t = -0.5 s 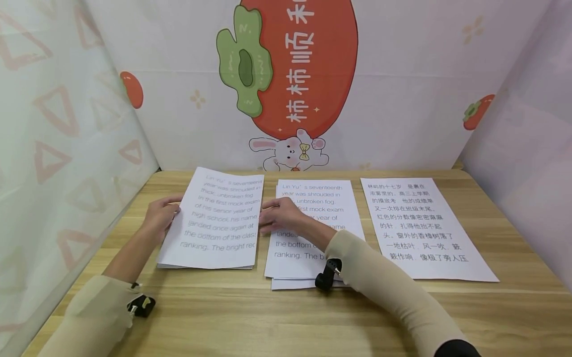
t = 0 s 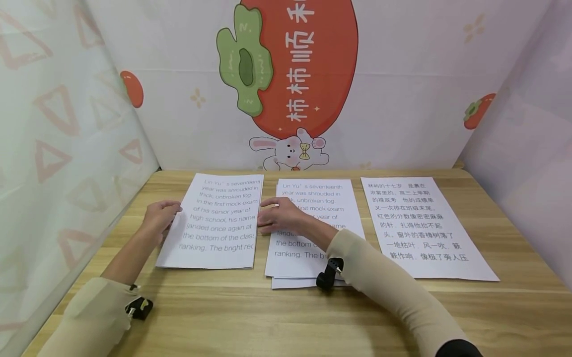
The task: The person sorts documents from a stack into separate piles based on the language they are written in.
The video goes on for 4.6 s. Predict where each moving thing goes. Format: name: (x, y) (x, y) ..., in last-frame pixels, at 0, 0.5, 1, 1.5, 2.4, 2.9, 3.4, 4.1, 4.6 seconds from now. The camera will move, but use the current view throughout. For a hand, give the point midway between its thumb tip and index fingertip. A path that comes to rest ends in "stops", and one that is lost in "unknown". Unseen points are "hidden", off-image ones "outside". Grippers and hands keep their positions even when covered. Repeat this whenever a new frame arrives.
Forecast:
left hand: (177, 206) (176, 206) (206, 207) (229, 209) (258, 208) (265, 212) stops
right hand: (259, 213) (264, 211) (289, 212) (322, 210) (366, 208) (372, 211) (370, 214) stops

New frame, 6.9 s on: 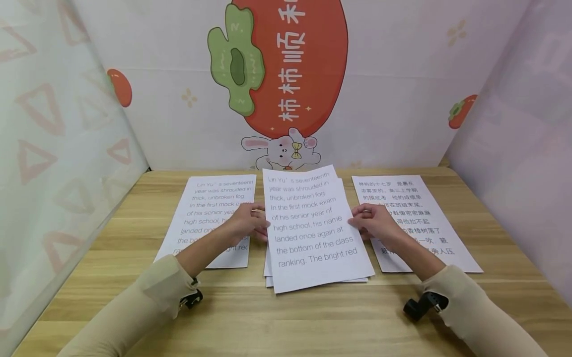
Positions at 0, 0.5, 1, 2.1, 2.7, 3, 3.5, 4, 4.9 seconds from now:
white sheet with English text: (309, 224) (307, 224) (303, 223) (286, 219) (272, 219) (265, 219) (250, 216) (236, 214) (215, 213)
left hand: (270, 218) (266, 219) (260, 218) (244, 215) (230, 210) (222, 208) (208, 203) (194, 200) (175, 201)
right hand: (351, 220) (350, 221) (346, 220) (328, 215) (315, 211) (307, 209) (290, 205) (274, 205) (254, 209)

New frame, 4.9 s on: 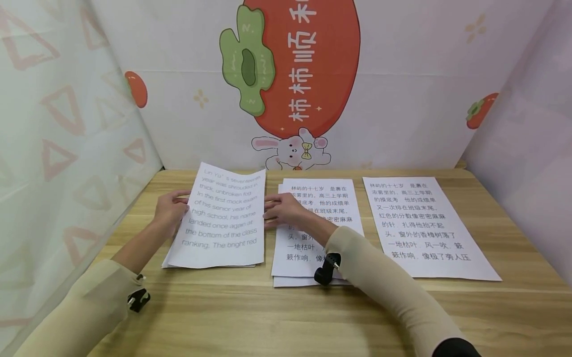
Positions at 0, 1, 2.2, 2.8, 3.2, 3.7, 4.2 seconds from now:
left hand: (186, 200) (182, 199) (255, 212) (265, 218) stops
right hand: (263, 209) (270, 211) (337, 213) (367, 213) (369, 215) unknown

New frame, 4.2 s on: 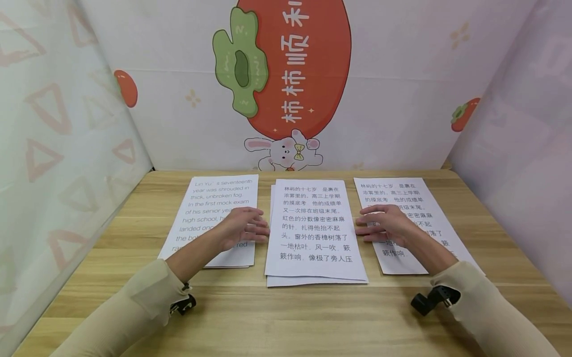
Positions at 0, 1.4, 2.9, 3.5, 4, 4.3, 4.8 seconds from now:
white sheet with Chinese text: (313, 224) (311, 221) (315, 220) (327, 216) (341, 215) (353, 215) (373, 215)
left hand: (261, 215) (274, 224) (275, 222) (285, 219) (299, 215) (310, 217) (332, 219)
right hand: (361, 216) (355, 217) (356, 217) (367, 211) (384, 208) (396, 207) (414, 205)

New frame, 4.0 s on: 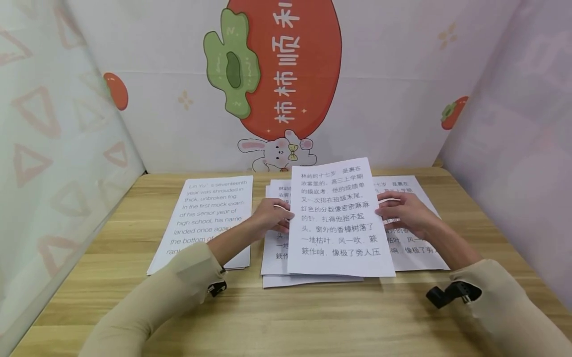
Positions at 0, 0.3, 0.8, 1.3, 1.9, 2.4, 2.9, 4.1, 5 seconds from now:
white sheet with Chinese text: (335, 214) (346, 214) (367, 214) (386, 213) (400, 216) (405, 217) (399, 218) stops
left hand: (293, 215) (304, 217) (326, 218) (348, 217) (362, 216) (368, 216) (355, 210) (278, 208) (257, 212)
right hand: (377, 207) (388, 205) (406, 203) (422, 200) (438, 198) unknown

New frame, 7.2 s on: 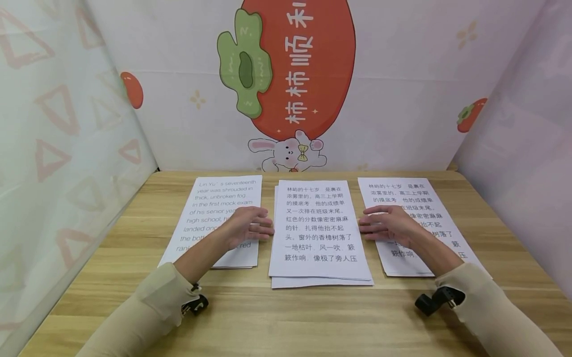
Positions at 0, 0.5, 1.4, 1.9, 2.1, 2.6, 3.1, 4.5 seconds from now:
white sheet with Chinese text: (316, 224) (319, 226) (322, 229) (322, 229) (322, 229) (322, 227) (321, 225) (351, 217)
left hand: (265, 213) (269, 212) (284, 223) (282, 222) (282, 222) (281, 222) (279, 219) (310, 206)
right hand: (366, 216) (360, 218) (357, 224) (359, 225) (360, 225) (361, 223) (359, 214) (389, 201)

